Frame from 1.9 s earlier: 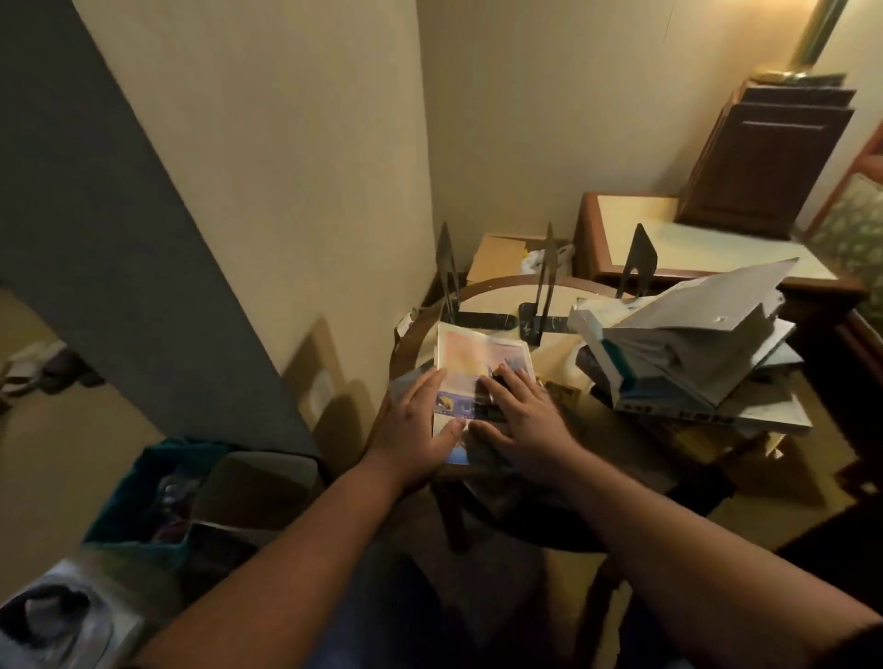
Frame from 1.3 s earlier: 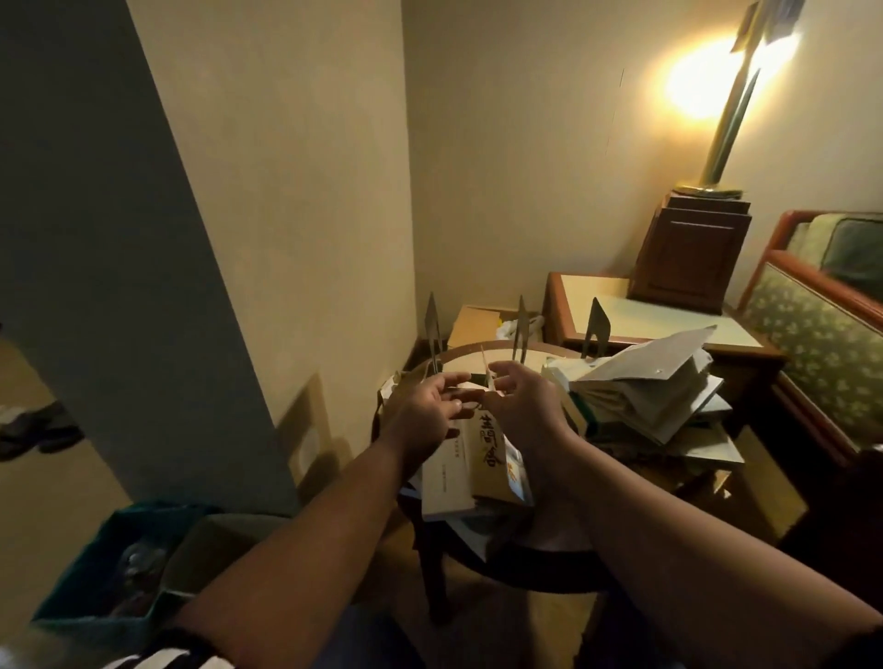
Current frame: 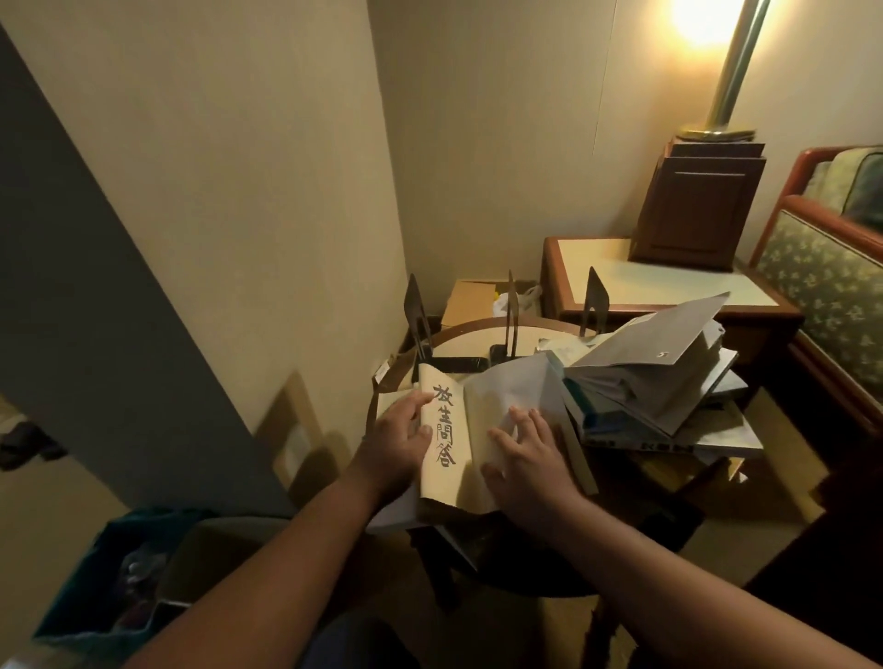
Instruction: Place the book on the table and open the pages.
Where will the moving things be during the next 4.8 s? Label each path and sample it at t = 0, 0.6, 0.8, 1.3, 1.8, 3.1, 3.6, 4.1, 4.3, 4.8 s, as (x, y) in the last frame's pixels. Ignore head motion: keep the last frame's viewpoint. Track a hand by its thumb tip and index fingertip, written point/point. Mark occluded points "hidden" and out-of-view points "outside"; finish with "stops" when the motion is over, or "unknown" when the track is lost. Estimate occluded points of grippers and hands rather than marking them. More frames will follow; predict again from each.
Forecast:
paperback with blue illustrated cover: (469, 441) (474, 436) (472, 439) (455, 451) (451, 452) (452, 457) (449, 459) (439, 451) stops
left hand: (428, 422)/(433, 391) (449, 417)/(457, 387) (443, 451)/(434, 410) (426, 469)/(418, 422) (418, 465)/(419, 416) (469, 503)/(473, 440) (469, 508)/(468, 445) (431, 457)/(403, 413) (417, 434)/(395, 397) (429, 414)/(438, 402)
right hand: (481, 461)/(487, 420) (485, 427)/(481, 397) (481, 455)/(471, 428) (469, 463)/(469, 422) (530, 481)/(532, 446) (510, 594)/(503, 507) (463, 460)/(483, 416) (455, 452)/(476, 408) (453, 450)/(478, 407) (451, 414)/(455, 381)

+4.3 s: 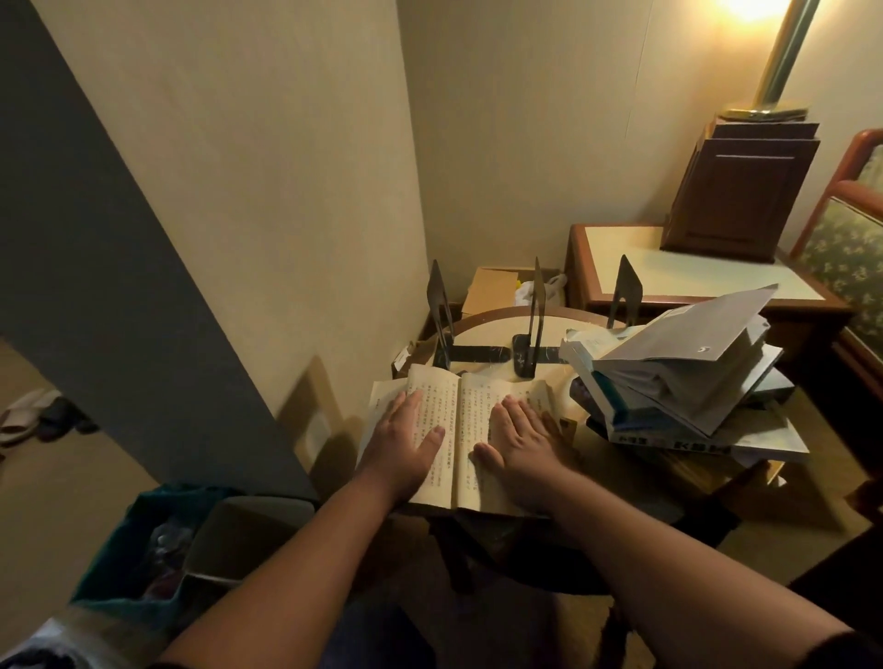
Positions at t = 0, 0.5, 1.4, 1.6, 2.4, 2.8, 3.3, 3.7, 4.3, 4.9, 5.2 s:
left hand: (438, 424)/(417, 385) (452, 404)/(461, 392) (440, 451)/(447, 416) (439, 451)/(446, 415) (485, 483)/(476, 413) (484, 487)/(481, 413) (486, 489)/(480, 414) (487, 489)/(481, 414) (453, 435)/(428, 393) (456, 401)/(474, 386) (458, 413)/(459, 391)
right hand: (475, 441)/(500, 398) (474, 405)/(479, 372) (446, 457)/(485, 418) (458, 448)/(480, 406) (517, 500)/(513, 488) (487, 458)/(506, 424) (494, 513)/(515, 444) (483, 460)/(504, 412) (479, 424)/(502, 385) (475, 399)/(484, 369) (495, 439)/(497, 407)

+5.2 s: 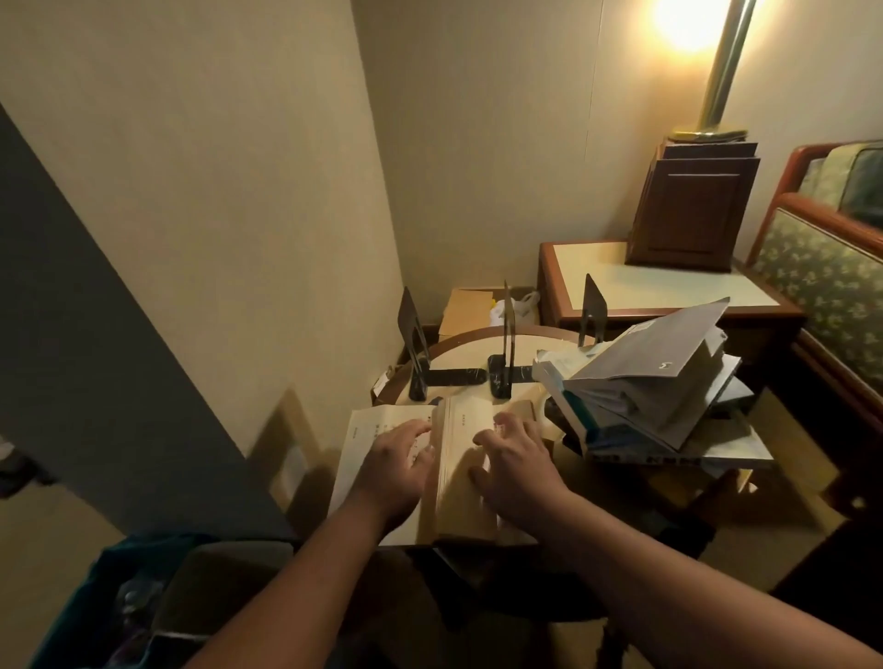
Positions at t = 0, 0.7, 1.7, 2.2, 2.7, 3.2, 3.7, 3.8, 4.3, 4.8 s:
paperback with blue illustrated cover: (441, 469) (440, 469) (438, 466) (437, 469) (434, 469) (430, 467) (466, 461) (489, 466) (446, 486) (449, 479)
left hand: (433, 443)/(433, 420) (430, 462)/(421, 428) (468, 516)/(455, 432) (467, 517)/(453, 434) (400, 465)/(362, 432) (343, 416)/(325, 394) (451, 457)/(468, 420) (465, 464)/(474, 428) (411, 531)/(419, 485) (421, 472)/(406, 446)
right hand: (471, 467)/(472, 434) (452, 467)/(464, 425) (456, 460)/(477, 426) (462, 478)/(474, 425) (465, 511)/(468, 452) (451, 454)/(446, 425) (492, 418)/(500, 374) (516, 440)/(513, 401) (463, 475)/(446, 446) (429, 534)/(446, 465)

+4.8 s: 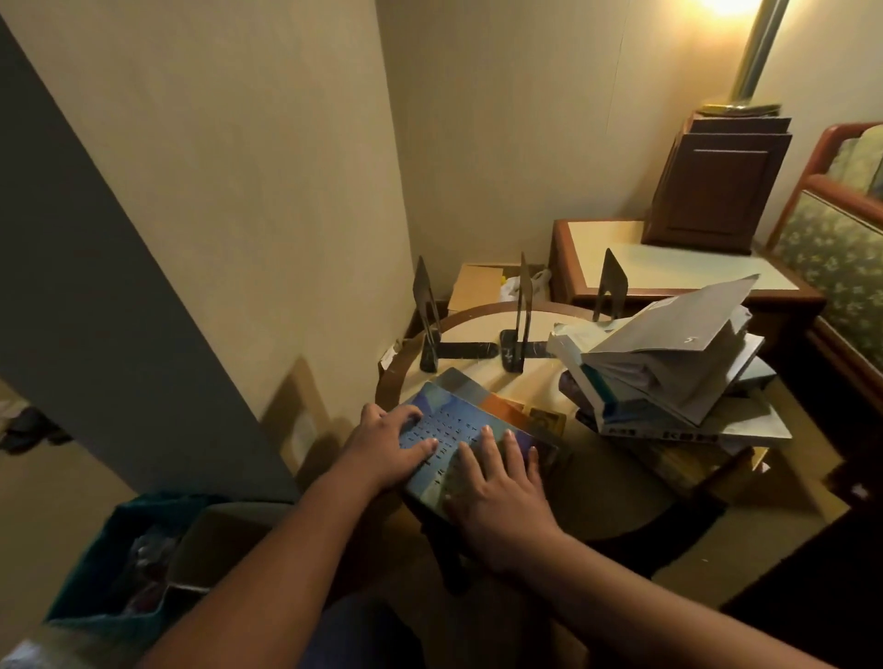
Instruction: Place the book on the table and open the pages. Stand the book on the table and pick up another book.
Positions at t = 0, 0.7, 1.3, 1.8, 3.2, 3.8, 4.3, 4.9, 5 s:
paperback with blue illustrated cover: (462, 448) (437, 359) (435, 293) (443, 314) (452, 309) stops
thick grey-covered book: (675, 341) (675, 341) (675, 341) (675, 341) (664, 347) (669, 348) (683, 347) (654, 340) (620, 342)
left hand: (435, 439)/(420, 415) (419, 323)/(419, 296) (425, 251)/(425, 232) (430, 285)/(423, 259) (471, 431)/(469, 396) (477, 433)/(471, 398) (616, 340)/(599, 317) (639, 364)/(598, 322) (607, 369)/(566, 329)
right hand: (444, 499)/(461, 434) (446, 445)/(459, 389) (440, 478)/(459, 455) (440, 474)/(458, 449) (689, 307)/(705, 298) (691, 311)/(709, 288) (696, 314)/(717, 291) (667, 305)/(687, 269) (633, 308)/(649, 271)

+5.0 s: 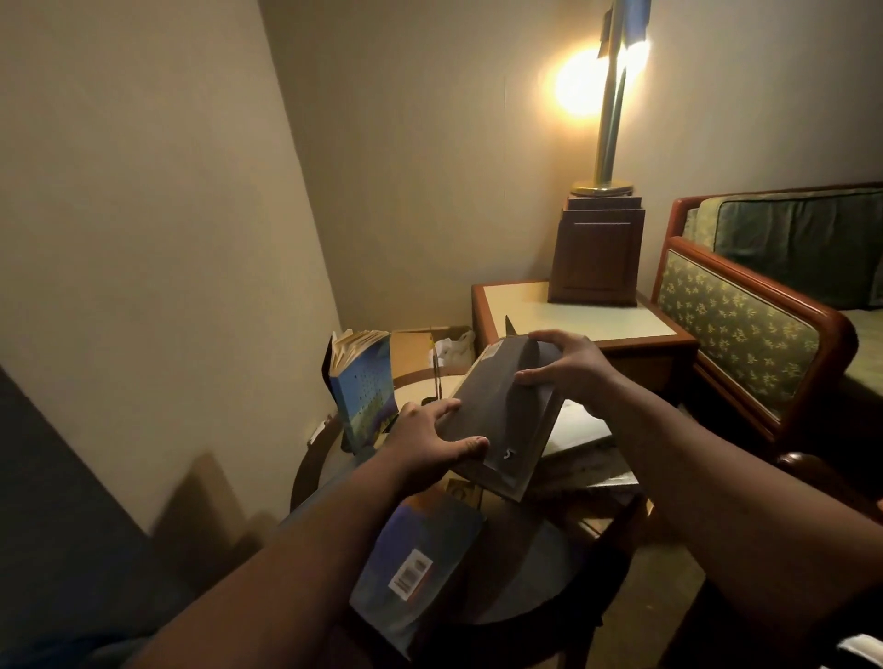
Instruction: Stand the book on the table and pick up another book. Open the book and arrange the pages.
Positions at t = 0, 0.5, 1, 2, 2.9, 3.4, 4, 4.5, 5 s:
thick grey-covered book: (504, 411) (378, 521) (372, 510) (329, 514) (348, 520) (348, 518) (346, 514) (338, 526) (337, 512)
left hand: (491, 440)/(460, 400) (369, 561)/(335, 523) (391, 573)/(368, 488) (248, 521)/(218, 492) (323, 571)/(332, 553) (397, 599)/(381, 515) (397, 582)/(395, 519) (339, 540)/(313, 490) (266, 556)/(234, 516)
right hand: (514, 376)/(527, 339) (382, 478)/(391, 429) (405, 432)/(425, 411) (335, 533)/(353, 486) (359, 554)/(380, 478) (417, 460)/(429, 448) (428, 454)/(433, 456) (385, 493)/(392, 466) (337, 541)/(356, 490)

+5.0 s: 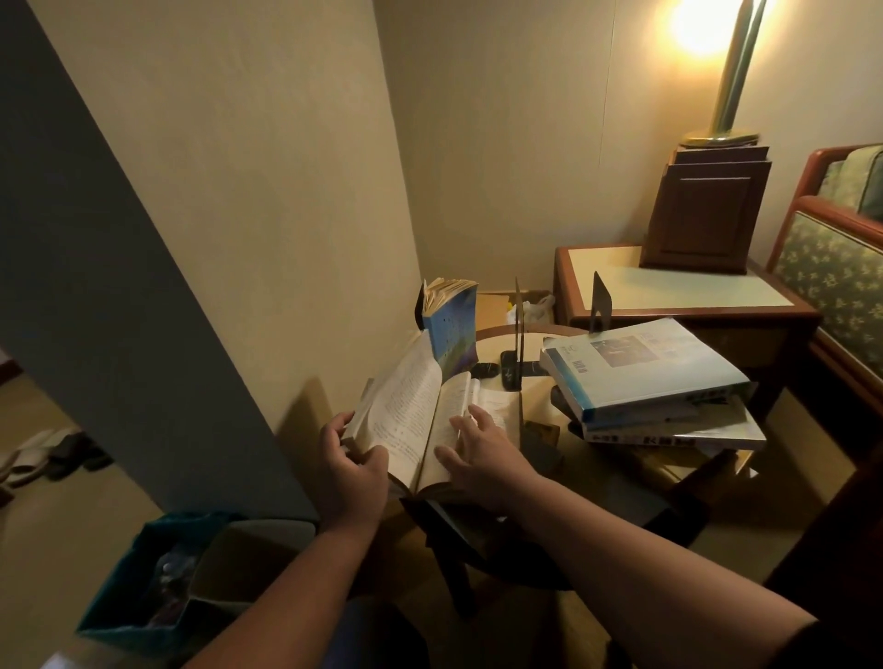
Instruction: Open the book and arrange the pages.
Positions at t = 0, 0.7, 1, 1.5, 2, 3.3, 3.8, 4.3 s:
thick grey-covered book: (432, 428) (436, 437) (454, 436) (451, 438) (455, 436) (455, 440) (454, 448) (455, 451)
left hand: (376, 450)/(353, 415) (382, 469)/(379, 447) (429, 458)/(404, 438) (447, 448)/(439, 438) (457, 450)/(429, 391) (421, 499)/(450, 440) (448, 475)/(439, 434) (442, 411)/(424, 380)
right hand: (433, 449)/(449, 413) (452, 473)/(462, 422) (476, 476)/(484, 424) (471, 451)/(489, 407) (478, 466)/(482, 422) (465, 463)/(481, 412) stops

